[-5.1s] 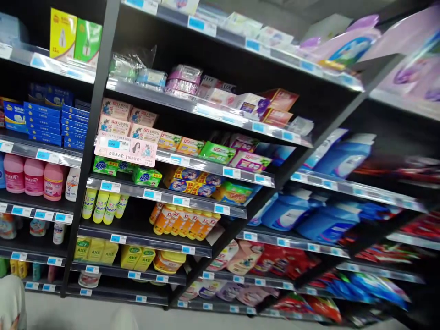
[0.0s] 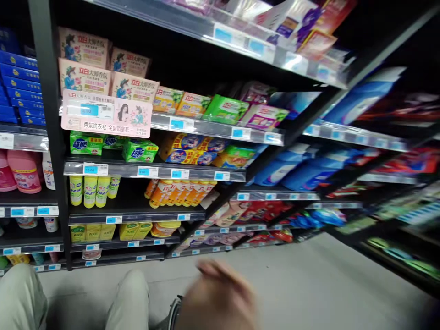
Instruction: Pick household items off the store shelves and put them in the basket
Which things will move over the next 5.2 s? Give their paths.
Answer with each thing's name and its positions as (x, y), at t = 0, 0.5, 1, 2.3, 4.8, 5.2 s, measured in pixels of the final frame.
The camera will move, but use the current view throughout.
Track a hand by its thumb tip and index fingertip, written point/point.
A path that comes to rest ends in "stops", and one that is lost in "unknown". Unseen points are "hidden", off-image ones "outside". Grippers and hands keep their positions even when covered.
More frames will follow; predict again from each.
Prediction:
yellow dish soap bottle with orange cap: (102, 192) (104, 190) (109, 208) (99, 263) (107, 305) (108, 323)

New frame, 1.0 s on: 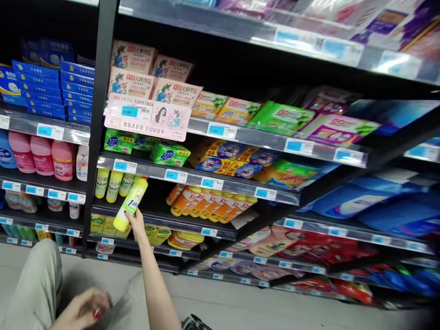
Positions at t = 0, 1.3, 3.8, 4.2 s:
yellow dish soap bottle with orange cap: (131, 204) (121, 248) (125, 287) (125, 302)
left hand: (101, 297)/(108, 283) (117, 289)/(122, 274) outside/(118, 311) outside
right hand: (124, 210)/(127, 207) (134, 222)/(119, 216) (132, 269)/(126, 244) (142, 268)/(129, 248)

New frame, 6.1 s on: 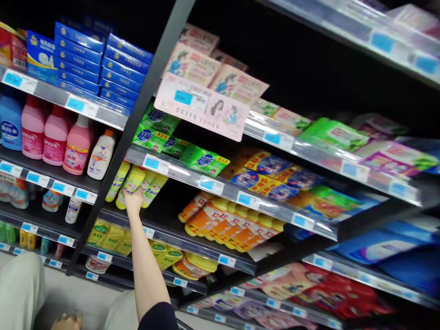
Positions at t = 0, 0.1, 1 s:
yellow dish soap bottle with orange cap: (131, 187) (132, 190) outside
right hand: (120, 186)/(131, 183) (124, 191)/(134, 190) outside/(123, 293)

